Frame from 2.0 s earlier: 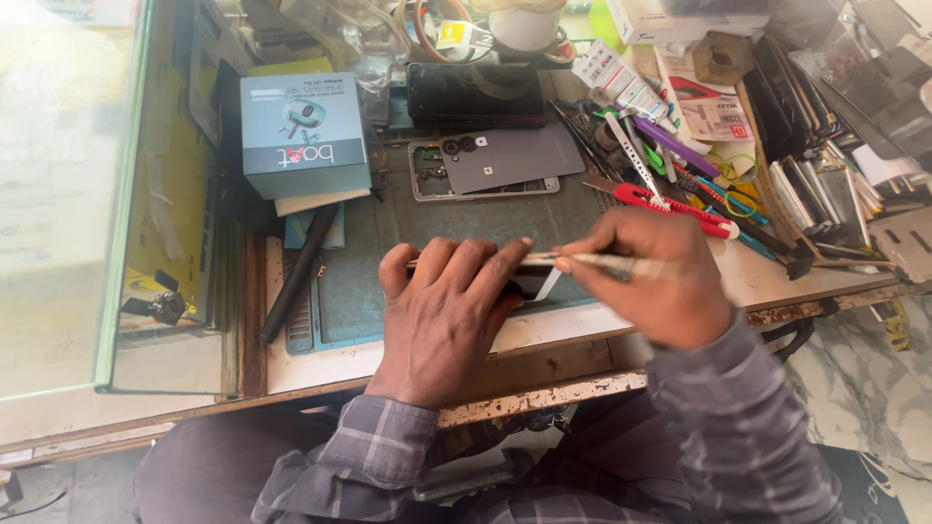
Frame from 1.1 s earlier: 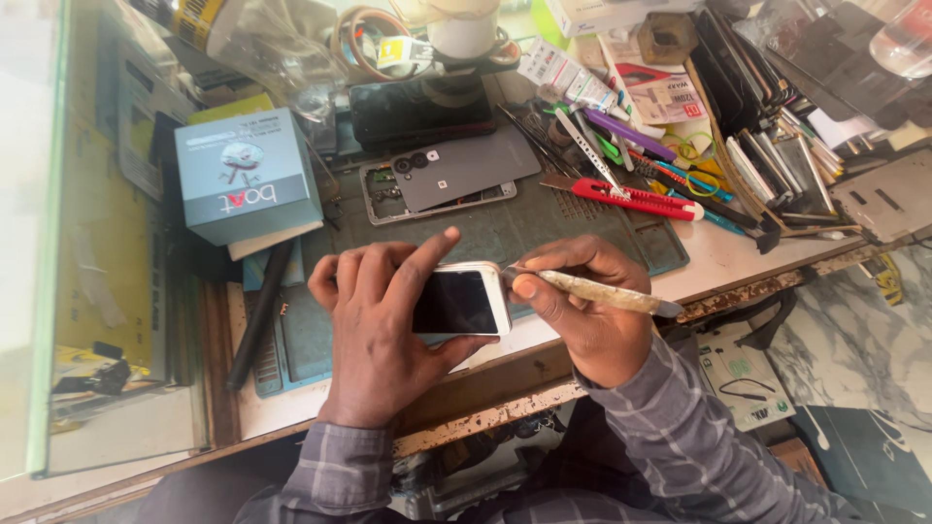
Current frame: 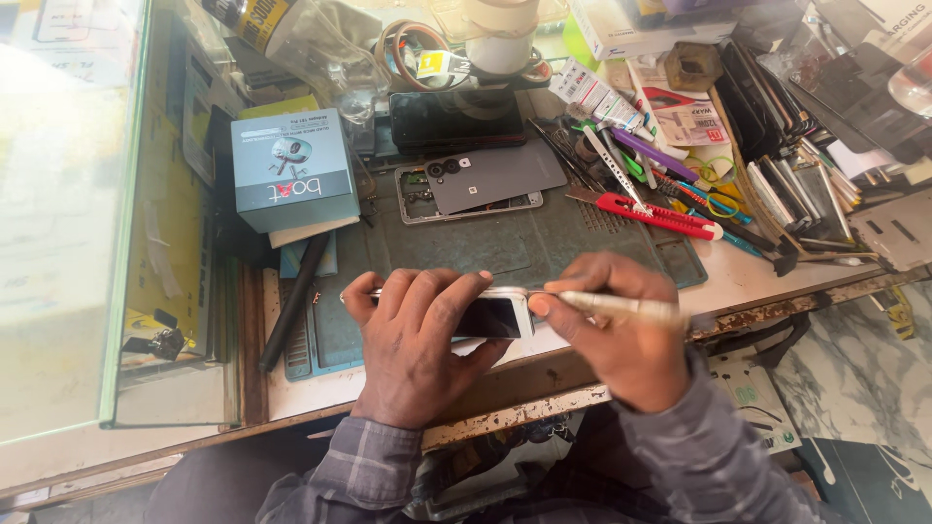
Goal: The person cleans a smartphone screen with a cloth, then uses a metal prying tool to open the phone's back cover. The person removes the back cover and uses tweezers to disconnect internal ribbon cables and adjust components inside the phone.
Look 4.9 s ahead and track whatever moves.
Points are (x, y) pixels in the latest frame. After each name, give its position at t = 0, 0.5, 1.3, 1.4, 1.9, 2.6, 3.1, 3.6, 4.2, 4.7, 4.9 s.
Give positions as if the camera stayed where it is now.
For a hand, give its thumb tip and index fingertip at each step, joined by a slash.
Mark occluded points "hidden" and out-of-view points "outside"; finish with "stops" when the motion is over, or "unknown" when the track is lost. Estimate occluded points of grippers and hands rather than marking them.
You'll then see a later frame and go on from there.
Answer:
white-front smartphone: (466, 311) (469, 315) (456, 312) (458, 313) (458, 318) (452, 314) (454, 316) (456, 312) (452, 312) (436, 319) (374, 296)
tape-wrapped metal prying tool: (612, 306) (605, 350) (583, 383) (585, 380) (609, 362) (609, 362) (597, 373) (584, 387) (569, 400) (632, 350) (614, 355)
left hand: (501, 335)/(482, 275) (509, 343)/(486, 291) (505, 338)/(480, 296) (502, 337)/(478, 298) (502, 343)/(486, 308) (505, 339)/(443, 287) (507, 337)/(446, 294) (508, 328)/(449, 296) (504, 328)/(438, 288) (484, 352)/(405, 279) (446, 328)/(345, 258)
right hand: (538, 306)/(554, 298) (543, 315)/(566, 305) (528, 324)/(554, 322) (526, 319)/(551, 317) (539, 328)/(552, 325) (536, 338)/(554, 329) (534, 342)/(551, 333) (520, 332)/(537, 328) (515, 336)/(533, 333) (557, 336)/(571, 323) (539, 333)/(551, 309)

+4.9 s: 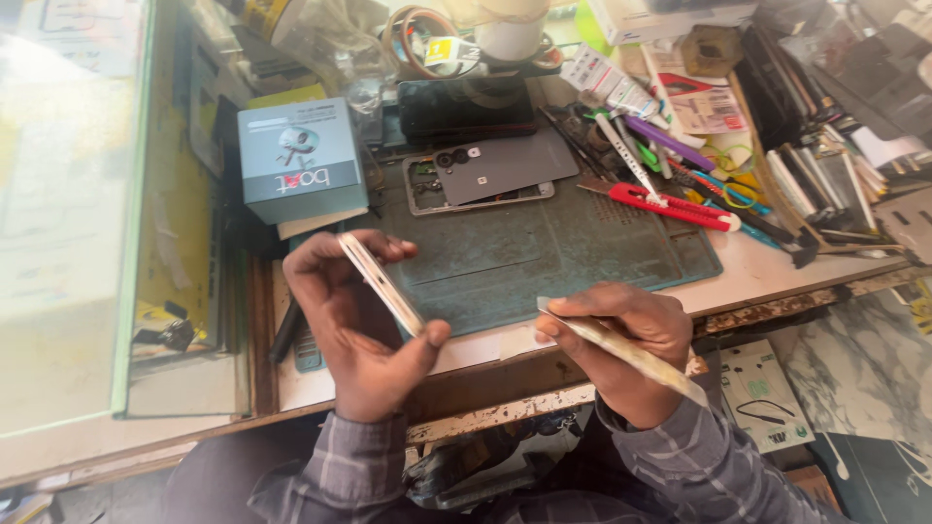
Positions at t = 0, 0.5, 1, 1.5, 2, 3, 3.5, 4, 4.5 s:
white-front smartphone: (379, 288) (385, 277) (373, 292) (387, 285) (450, 281) (472, 290) (480, 287) (499, 289) (480, 276)
gold phone back cover: (384, 281) (390, 269) (383, 291) (389, 279) (451, 265) (474, 280) (481, 276) (501, 280) (482, 261)
tape-wrapped metal prying tool: (622, 348) (579, 325) (535, 317) (538, 314) (524, 290) (543, 291) (548, 285) (562, 290) (537, 278)
left hand: (450, 320)/(350, 250) (459, 317)/(353, 224) (372, 321)/(357, 217) (441, 293)/(362, 238) (517, 295)/(433, 245) (529, 298)/(453, 268) (529, 291)/(459, 255) (545, 296)/(475, 249) (530, 283)/(456, 235)
right hand: (546, 325)/(558, 301) (536, 334)/(541, 283) (530, 379)/(526, 265) (534, 333)/(534, 270) (529, 294)/(518, 264) (545, 298)/(531, 263) (560, 294)/(542, 259) (579, 302)/(563, 267) (578, 277)/(532, 230)

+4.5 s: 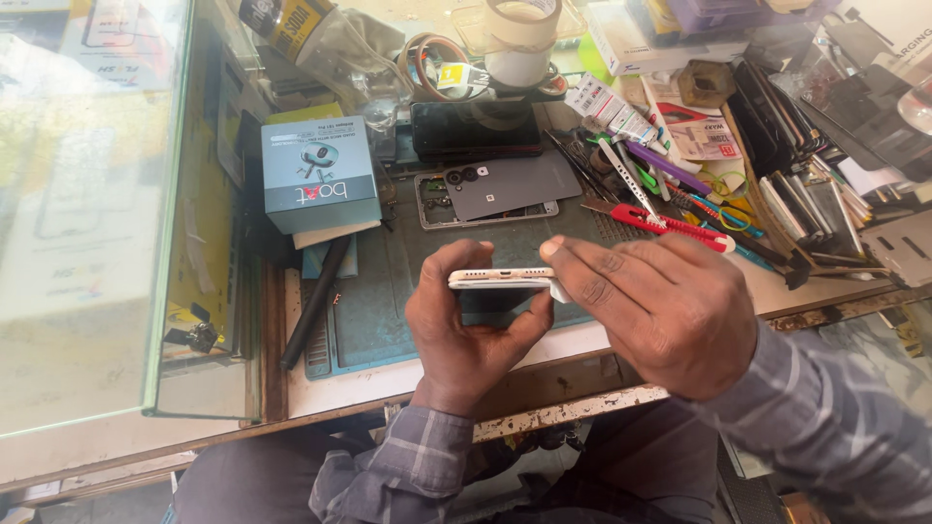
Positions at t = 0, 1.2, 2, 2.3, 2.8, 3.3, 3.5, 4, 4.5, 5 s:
white-front smartphone: (499, 288) (477, 283) (433, 264) (424, 262) (417, 269) (403, 275) (398, 279) (417, 285) (431, 284) (437, 292)
gold phone back cover: (502, 274) (479, 267) (434, 249) (425, 244) (417, 248) (397, 259) (392, 262) (420, 274) (431, 275) (437, 283)
tape-wrapped metal prying tool: (559, 290) (547, 297) (510, 302) (483, 272) hidden hidden hidden hidden hidden hidden
left hand: (548, 295)/(479, 248) (528, 305)/(472, 236) (451, 271)/(392, 207) (444, 263)/(390, 228) (431, 269)/(406, 255) (417, 251)/(398, 263) (411, 255)/(389, 270) (419, 266)/(395, 254) (405, 259)/(385, 261) (416, 267)/(395, 265)
right hand: (597, 291)/(557, 243) (552, 303)/(538, 275) (519, 312)/(495, 274) (488, 280)/(479, 245) (469, 283)/(458, 238) (457, 284)/(439, 234) (462, 287)/(429, 245) (476, 317)/(459, 264) (513, 315)/(499, 275) (518, 321)/(501, 284)

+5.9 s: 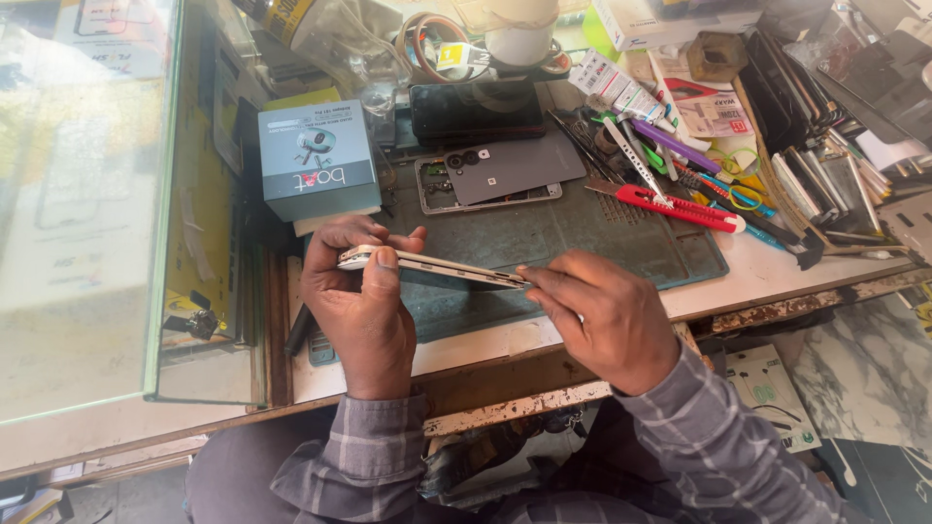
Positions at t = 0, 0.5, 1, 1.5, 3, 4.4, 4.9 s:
white-front smartphone: (434, 271) (434, 281) (424, 294) (434, 303) (482, 257) (501, 271) (504, 267)
gold phone back cover: (434, 262) (434, 271) (433, 287) (435, 293) (472, 257) (509, 213) (513, 178)
tape-wrapped metal prying tool: (524, 285) (528, 300) (512, 282) (495, 263) (581, 254) (582, 189) (593, 131)
left hand: (391, 248)/(374, 247) (422, 264)/(370, 211) (459, 316)/(357, 180) (459, 339)/(377, 175) (480, 277)/(473, 242) (451, 297)/(421, 261) (466, 308)/(413, 250)
right hand: (532, 298)/(524, 272) (535, 310)/(518, 290) (470, 349)/(437, 250) (485, 349)/(429, 264) (534, 265)/(518, 230) (549, 211)/(543, 206) (549, 169)/(554, 151)

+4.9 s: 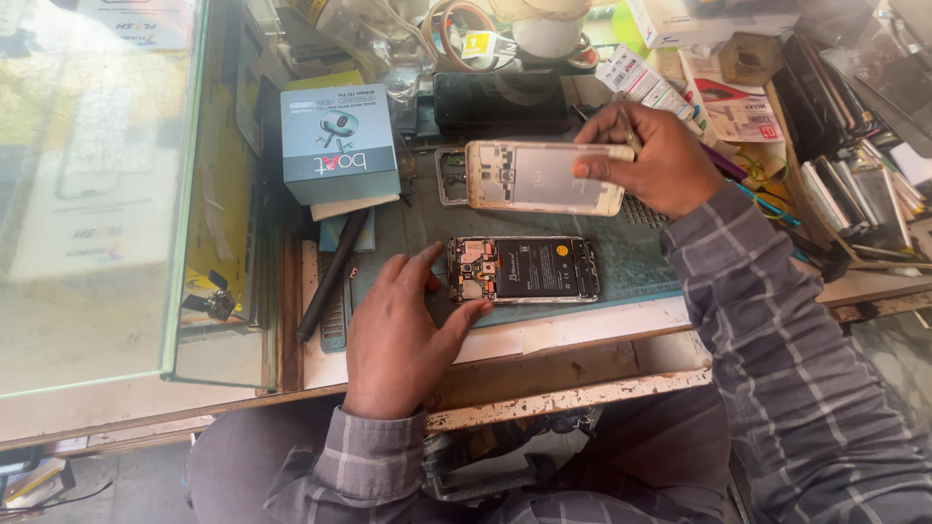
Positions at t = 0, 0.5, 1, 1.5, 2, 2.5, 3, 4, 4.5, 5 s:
tape-wrapped metal prying tool: (629, 134) (610, 140) (593, 145) (593, 147) (589, 153) (685, 87) (704, 107) (705, 179) hidden hidden
left hand: (486, 309)/(434, 245) (495, 310)/(448, 236) (500, 307)/(449, 232) (499, 300)/(439, 225) (488, 307)/(439, 234) (491, 306)/(444, 222) (495, 313)/(452, 233) (494, 314)/(445, 242) (492, 312)/(440, 237) (491, 308)/(438, 235)
right hand: (580, 170)/(586, 152) (564, 146)/(576, 121) (552, 162)/(571, 141) (558, 163)/(578, 144) (556, 163)/(574, 147) (698, 88)/(672, 63) (694, 115)/(706, 82) (674, 186)/(673, 157) (656, 186)/(643, 171) (659, 196)/(646, 173)

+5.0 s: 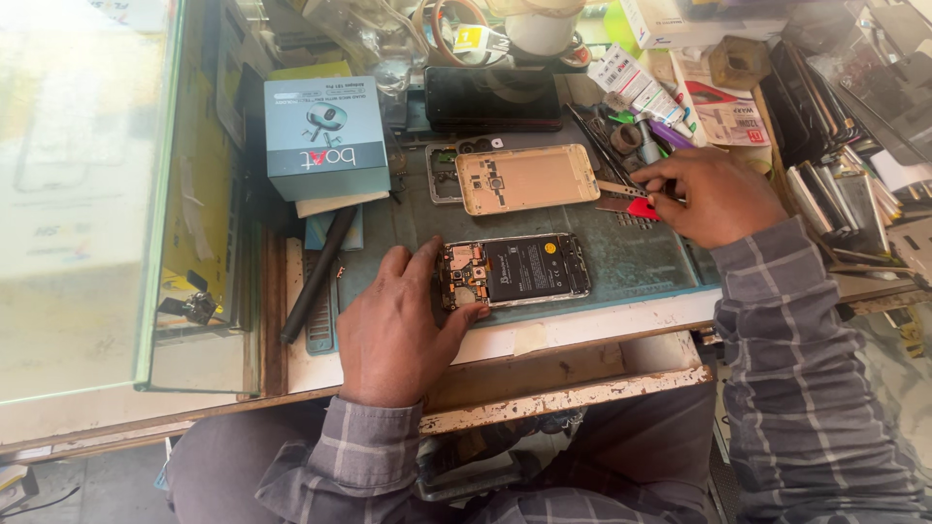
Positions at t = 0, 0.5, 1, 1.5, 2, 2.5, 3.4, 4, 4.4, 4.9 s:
perforated metal tweezers: hidden (658, 181) (596, 93) (522, 155) (530, 173) (514, 216) (508, 225) (512, 213) (504, 211) (516, 236)
left hand: (483, 314)/(431, 236) (483, 314)/(433, 235) (569, 425)/(578, 397) (623, 420)/(609, 411) (512, 337)/(485, 331) (424, 275)/(412, 265) stops
right hand: (654, 202)/(642, 179) (664, 185)/(664, 170) (569, 96)/(560, 129) (499, 197)/(494, 193) (505, 222)/(497, 217) (495, 266)/(489, 265) (488, 269)/(484, 264) (487, 246)/(500, 267) (476, 240)/(475, 257) (489, 272)/(480, 266)

